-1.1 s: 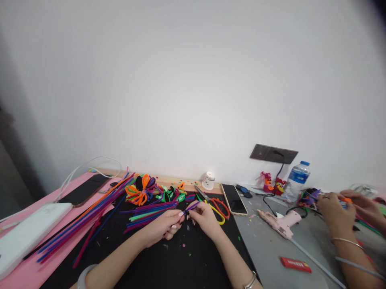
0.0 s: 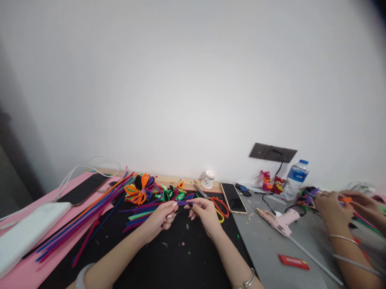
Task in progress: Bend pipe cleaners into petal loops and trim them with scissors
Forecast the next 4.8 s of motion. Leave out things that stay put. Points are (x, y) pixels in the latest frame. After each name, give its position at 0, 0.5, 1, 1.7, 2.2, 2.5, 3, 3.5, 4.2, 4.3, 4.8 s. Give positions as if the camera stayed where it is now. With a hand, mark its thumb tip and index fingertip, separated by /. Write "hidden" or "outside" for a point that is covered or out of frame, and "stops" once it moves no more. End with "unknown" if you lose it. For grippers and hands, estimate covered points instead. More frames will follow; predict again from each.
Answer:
purple and magenta pipe cleaner bunch: (184, 204) (185, 209) (186, 217) (184, 216) (186, 212) (186, 209) (187, 214) (185, 223) (187, 215) stops
left hand: (178, 203)/(175, 211) (180, 208)/(176, 215) (181, 216)/(173, 222) (181, 216)/(173, 224) (183, 211)/(180, 220) (183, 215)/(178, 224) (182, 223)/(175, 228) (183, 234)/(175, 239) (183, 224)/(177, 231) stops
right hand: (191, 204)/(188, 203) (190, 208)/(187, 205) (184, 218)/(182, 219) (181, 216)/(182, 219) (185, 209)/(188, 218) (183, 213)/(187, 219) (184, 220)/(186, 223) (184, 232)/(186, 234) (184, 220)/(188, 222) stops

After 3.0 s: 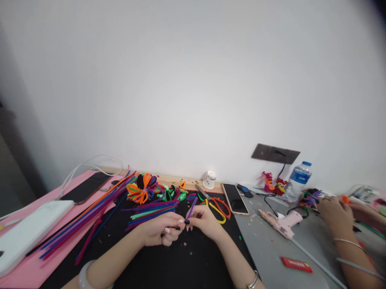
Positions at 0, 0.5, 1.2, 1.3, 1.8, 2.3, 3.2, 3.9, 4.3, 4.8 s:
purple and magenta pipe cleaner bunch: (189, 214) (187, 224) (189, 216) (189, 215) (189, 215) (187, 215) (188, 209) (188, 211) stops
left hand: (184, 223)/(178, 228) (185, 235)/(177, 239) (185, 225)/(179, 232) (185, 224)/(179, 232) (184, 223)/(179, 229) (184, 222)/(179, 229) (187, 216)/(182, 228) (186, 210)/(183, 223) (185, 211)/(182, 221) (187, 215)/(182, 225)
right hand: (186, 221)/(188, 224) (186, 233)/(188, 234) (187, 220)/(190, 222) (187, 222)/(190, 222) (186, 220)/(189, 222) (185, 220)/(191, 221) (185, 213)/(192, 221) (194, 205)/(195, 212) (189, 215)/(188, 209) (187, 215)/(188, 216)

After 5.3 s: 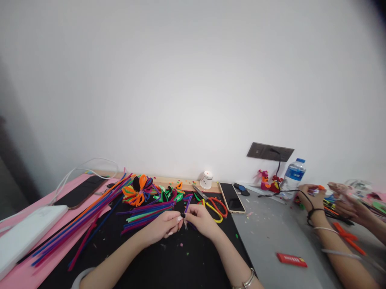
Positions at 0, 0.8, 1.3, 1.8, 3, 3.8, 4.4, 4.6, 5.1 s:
purple and magenta pipe cleaner bunch: (186, 211) (185, 211) (178, 206) (176, 206) (178, 209) (178, 223) (177, 216) (177, 214) (174, 210)
left hand: (183, 216)/(180, 229) (181, 214)/(183, 227) (179, 206)/(182, 209) (179, 206)/(180, 204) (174, 205)/(180, 202) (181, 215)/(181, 212) (181, 209)/(178, 211) (179, 207)/(178, 207) (175, 203)/(175, 204)
right hand: (184, 215)/(187, 223) (187, 209)/(189, 218) (181, 214)/(182, 209) (184, 212)/(185, 217) (190, 204)/(195, 211) (189, 204)/(195, 212) (188, 206)/(191, 210) (189, 204)/(191, 205) (181, 220)/(181, 221)

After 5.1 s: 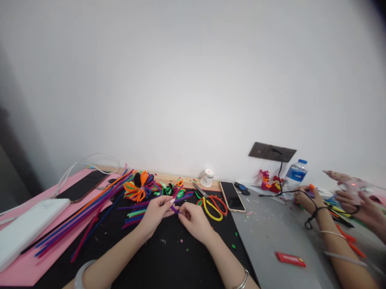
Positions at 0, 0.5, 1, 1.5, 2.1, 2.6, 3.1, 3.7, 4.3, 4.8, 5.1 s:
left hand: (176, 200)/(176, 201) (178, 201)/(178, 200) (178, 203)/(178, 202) (179, 203)/(179, 199) (181, 208)/(182, 203) (179, 207)/(181, 201) (177, 205)/(178, 200) (177, 204)/(178, 198) (179, 207)/(180, 202) (174, 200)/(176, 195) (176, 200)/(177, 197)
right hand: (181, 216)/(182, 218) (189, 203)/(189, 211) (188, 204)/(190, 212) (190, 203)/(192, 210) (192, 201)/(194, 207) (192, 202)/(195, 208) (193, 202)/(195, 209) (190, 205)/(192, 212) (193, 203)/(192, 206) (190, 204)/(190, 208) (183, 212)/(182, 217)

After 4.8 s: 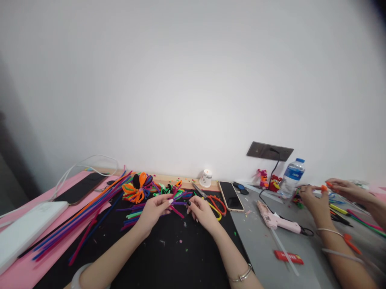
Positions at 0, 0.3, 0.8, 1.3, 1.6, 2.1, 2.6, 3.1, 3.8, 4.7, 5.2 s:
purple and magenta pipe cleaner bunch: (174, 203) (175, 205) (178, 207) (179, 211) (180, 212) (181, 216) (182, 215) (182, 211) (182, 207) (181, 212) (180, 212)
left hand: (173, 200)/(175, 196) (175, 201)/(176, 198) (182, 211)/(179, 216) (183, 212)/(184, 223) (183, 213)/(184, 224) (184, 215)/(180, 230) (182, 212)/(178, 224) (181, 208)/(178, 217) (178, 209)/(183, 204) (179, 214)/(180, 219) (177, 215)/(177, 222)
right hand: (189, 204)/(189, 208) (182, 212)/(181, 217) (187, 202)/(186, 208) (183, 207)/(184, 213) (183, 208)/(182, 213) (184, 209)/(184, 212) (186, 205)/(186, 210) (187, 203)/(189, 208) (188, 201)/(188, 207) (182, 209)/(186, 211) (181, 210)/(183, 216)

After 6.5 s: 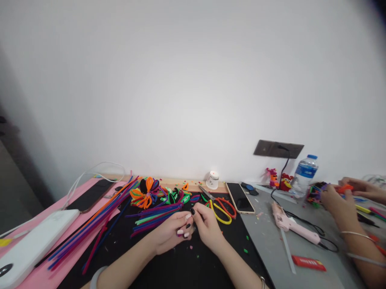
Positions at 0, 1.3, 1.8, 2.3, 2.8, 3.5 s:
purple and magenta pipe cleaner bunch: (191, 217) (193, 208) (193, 212) (192, 212) (189, 214) (181, 215)
left hand: (191, 214)/(188, 227) (192, 212)/(190, 223) (186, 214)/(190, 216) (187, 213)/(188, 223) (191, 214)/(187, 225) (186, 204)/(191, 210)
right hand: (194, 212)/(198, 222) (194, 205)/(196, 215) (195, 208)/(195, 217) (193, 208)/(196, 217) (192, 211)/(195, 223) (225, 210)/(221, 201)

